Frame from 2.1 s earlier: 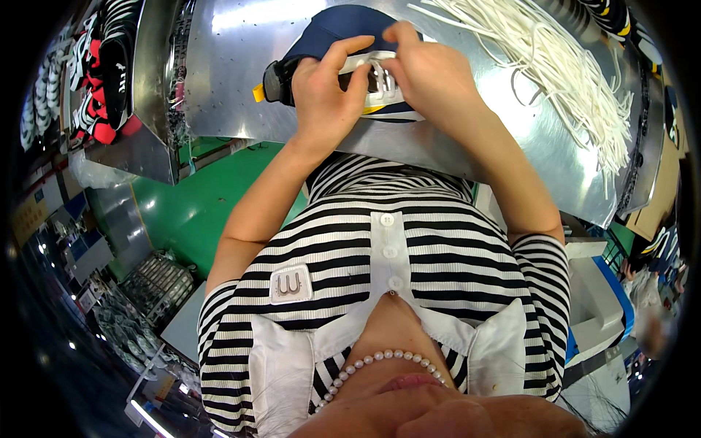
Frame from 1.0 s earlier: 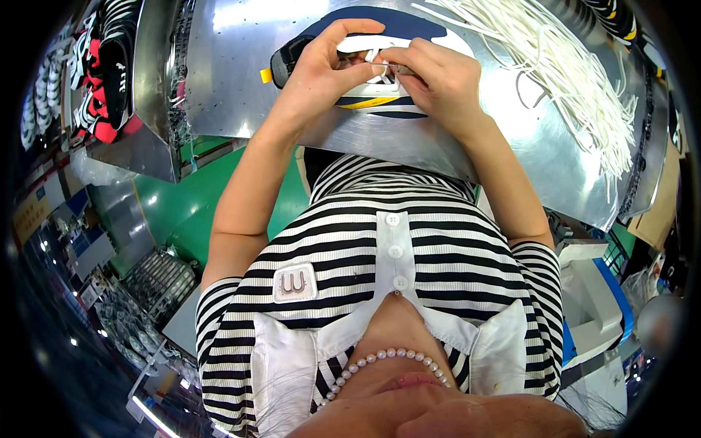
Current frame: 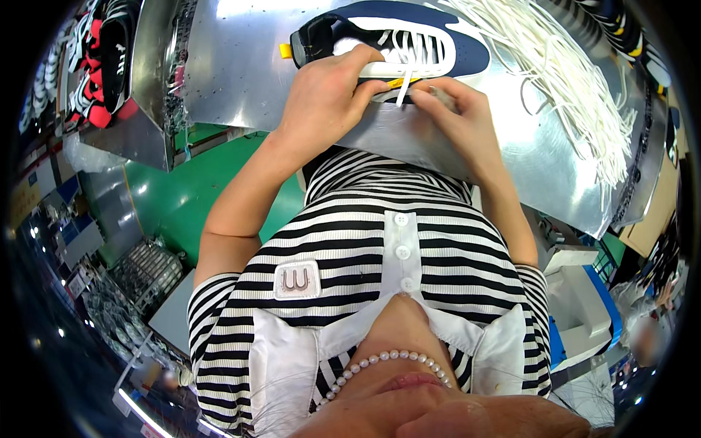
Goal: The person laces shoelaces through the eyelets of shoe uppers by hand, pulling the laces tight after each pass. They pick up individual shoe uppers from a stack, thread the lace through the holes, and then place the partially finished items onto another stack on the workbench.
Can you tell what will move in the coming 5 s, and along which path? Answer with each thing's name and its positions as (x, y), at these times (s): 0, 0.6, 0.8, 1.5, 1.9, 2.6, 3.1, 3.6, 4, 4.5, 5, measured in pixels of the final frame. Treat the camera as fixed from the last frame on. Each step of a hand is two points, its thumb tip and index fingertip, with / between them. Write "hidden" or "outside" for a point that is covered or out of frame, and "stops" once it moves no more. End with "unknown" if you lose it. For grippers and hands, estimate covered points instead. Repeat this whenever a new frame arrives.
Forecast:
navy, white and yellow shoe upper: (390, 50) (391, 49) (392, 48) (389, 58) (385, 66) (356, 65) outside outside stops
white shoelace: (411, 57) (411, 48) (414, 46) (420, 55) (410, 61) (382, 64) outside outside stops
white shoelace: hidden hidden hidden hidden hidden hidden hidden hidden (449, 38) (458, 31) (482, 37)
small lacing hook tool: (440, 96) (434, 69) (431, 86) (450, 51) (458, 36) (431, 38) hidden hidden hidden hidden hidden
left hand: (381, 86)/(375, 62) (402, 75)/(386, 59) (403, 73)/(386, 55) (401, 88)/(397, 69) (384, 63)/(373, 66) (300, 108)/(305, 89) outside unknown
right hand: (417, 95)/(416, 92) (414, 65)/(420, 59) (422, 87)/(430, 85) (468, 59)/(465, 55) (446, 35)/(447, 31) (411, 34)/(418, 23) (464, 43)/(468, 32) (461, 50)/(467, 45) (452, 45)/(458, 45) (459, 39)/(466, 35) (465, 38)/(472, 33)

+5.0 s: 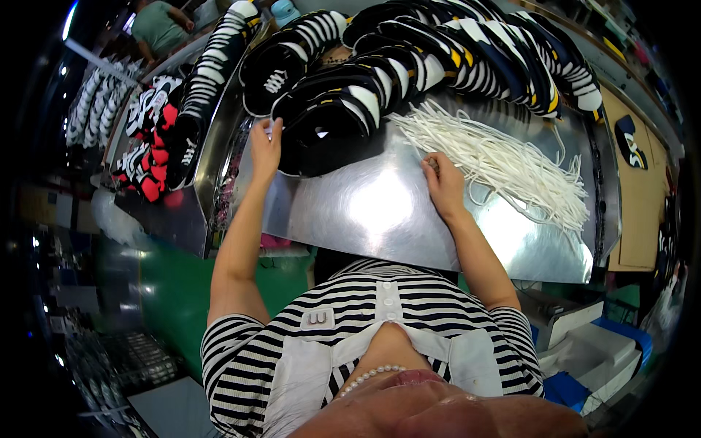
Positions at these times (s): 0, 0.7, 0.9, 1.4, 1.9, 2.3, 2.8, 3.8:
navy, white and yellow shoe upper: (323, 138) (365, 189) (369, 188) (361, 197) (358, 200) (353, 205) (355, 195) (354, 214)
white shoelace: (420, 159) (422, 148) (531, 255) (412, 252) (411, 232) (401, 247) (383, 244) (393, 261)
small lacing hook tool: hidden hidden hidden (410, 211) (411, 175) (401, 186) (398, 200) (393, 200)
left hand: (279, 120)/(270, 118) (415, 242)/(423, 222) (412, 234)/(417, 214) (353, 207)/(347, 192) (367, 177)/(379, 199) (358, 187)/(373, 195) (366, 194)/(379, 194) (377, 212)/(378, 195)
right hand: (424, 165)/(428, 161) (428, 192)/(427, 176) (576, 256)/(588, 252) (395, 210)/(395, 209) (398, 175)/(396, 179) (388, 182)/(386, 184) (383, 199)/(381, 202) (392, 203)/(396, 197)

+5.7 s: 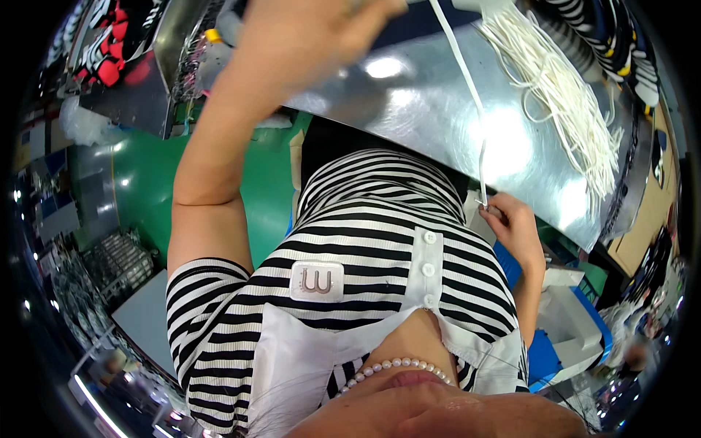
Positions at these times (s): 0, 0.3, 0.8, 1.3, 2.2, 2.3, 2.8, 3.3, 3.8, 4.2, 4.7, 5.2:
navy, white and yellow shoe upper: (383, 16) (411, 74) (406, 69) (409, 70) (406, 74) (403, 69) (401, 51) (391, 66) (388, 69) (397, 68) (414, 67) (417, 46)
white shoelace: (471, 88) (450, 146) (436, 98) (436, 84) (436, 62) (436, 59) (445, 125) (421, 136) (423, 134) (416, 119) (311, 53) (465, 102)
small lacing hook tool: (494, 211) (499, 118) (469, 61) (452, 108) (481, 91) (485, 90) (501, 81) (491, 80) (482, 87) (485, 82) (505, 86) (468, 71)
left hand: (401, 15)/outside (423, 90)/(423, 81) (429, 84)/(417, 77) (429, 81)/(417, 74) (417, 87)/(430, 76) (418, 85)/(433, 75) (401, 87)/(416, 73) (427, 90)/(419, 88) (414, 71)/(415, 68) (357, 42)/(354, 35) (182, 56)/(182, 54) (444, 50)/(452, 36)
right hand: (485, 211)/(486, 205) (477, 120)/(475, 107) (456, 62)/(463, 52) (446, 109)/(451, 104) (426, 99)/(442, 88) (427, 97)/(443, 87) (476, 81)/(489, 66) (458, 77)/(479, 63) (457, 79)/(469, 76) (459, 75)/(472, 68) (480, 75)/(493, 72) (446, 72)/(447, 55)

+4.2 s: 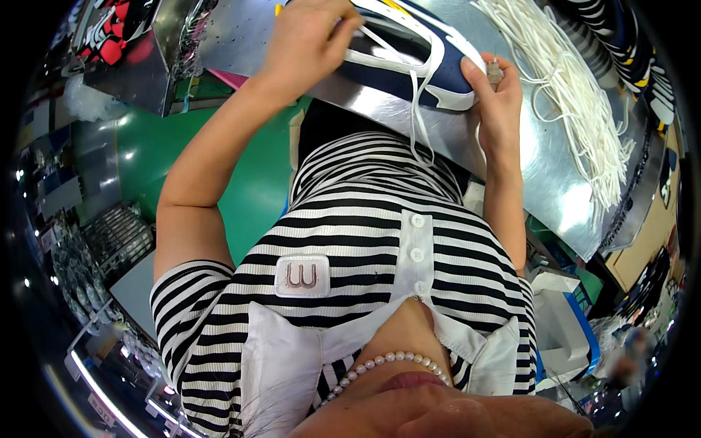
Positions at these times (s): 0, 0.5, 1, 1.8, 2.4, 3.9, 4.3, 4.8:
navy, white and yellow shoe upper: (400, 49) (418, 49) (419, 27) (404, 42) (409, 42) (410, 46) (407, 44) (412, 48)
white shoelace: (416, 104) (313, 29) (469, 90) (441, 82) (438, 81) (443, 43) (449, 70) (439, 62)
small lacing hook tool: (494, 72) (515, 78) (476, 58) (456, 55) (467, 69) hidden hidden (439, 84)
left hand: (357, 20)/(355, 13) (179, 32)/(180, 30) (449, 33)/(459, 19) (428, 40)/(413, 42) (423, 45)/(412, 41) outside (398, 68)/(399, 59) (407, 62)/(401, 45)
right hand: (466, 62)/(482, 56) (490, 64)/(504, 63) (451, 57)/(454, 40) (433, 48)/(454, 35) (453, 59)/(456, 60) (456, 34)/(463, 30) (481, 35)/(480, 26) (438, 83)/(444, 68)

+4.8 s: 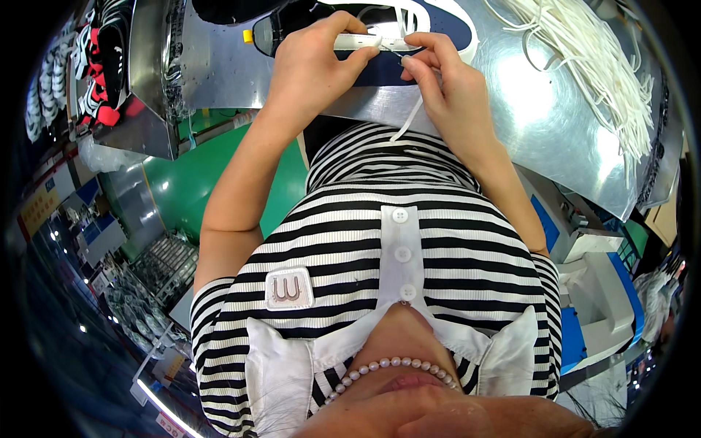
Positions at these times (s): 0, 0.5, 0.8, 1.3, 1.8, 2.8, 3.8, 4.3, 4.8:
navy, white and yellow shoe upper: (367, 35) (357, 36) (361, 38) (366, 44) (344, 53) (355, 43) (358, 33) (375, 1) (382, 23)
white shoelace: (405, 38) (391, 15) (384, 45) (399, 47) (391, 57) (378, 50) (403, 31) (426, 12) (422, 29)
small lacing hook tool: (411, 64) (423, 48) (433, 37) (411, 22) (393, 10) hidden (450, 48) (459, 43) (461, 50)
left hand: (370, 49)/(358, 34) (377, 56)/(370, 41) (380, 64)/(371, 51) (376, 78)/(366, 65) (369, 37)/(345, 15) (366, 44)/(349, 15) (383, 64)/(375, 32) (409, 44)/(402, 22) (403, 44)/(400, 27)
right hand: (408, 63)/(410, 44) (380, 45)/(396, 34) (401, 47)/(405, 31) outside (364, 18)/(368, 16) (382, 36)/(393, 14) (429, 61)/(436, 44) (433, 47)/(436, 44) (434, 62)/(434, 55)

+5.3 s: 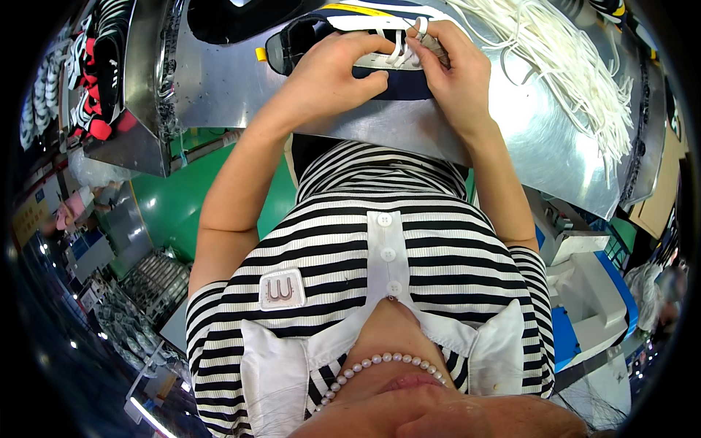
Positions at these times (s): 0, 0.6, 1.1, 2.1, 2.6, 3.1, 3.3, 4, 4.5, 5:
navy, white and yellow shoe upper: (367, 50) (372, 49) (364, 58) (363, 65) (369, 69) (374, 71) (361, 73) (357, 74) (354, 76) (358, 71)
white shoelace: (405, 44) (418, 43) (408, 48) (385, 81) (417, 70) (453, 60) (391, 73) (396, 71) (389, 74) (390, 70)
small lacing hook tool: (432, 46) (431, 82) (413, 80) (398, 63) (413, 59) (430, 56) (438, 54) (429, 52) (418, 60) (459, 59)
left hand: (385, 74)/(386, 50) (397, 67)/(383, 50) (393, 77)/(385, 62) (376, 88)/(378, 83) (384, 94)/(385, 85) (386, 94)/(396, 72) (373, 65)/(361, 23) (385, 56)/(370, 28) (374, 59)/(364, 24) (374, 63)/(371, 24)
right hand: (412, 43)/(417, 32) (427, 82)/(436, 72) (407, 77)/(420, 71) (401, 73)/(400, 61) unknown

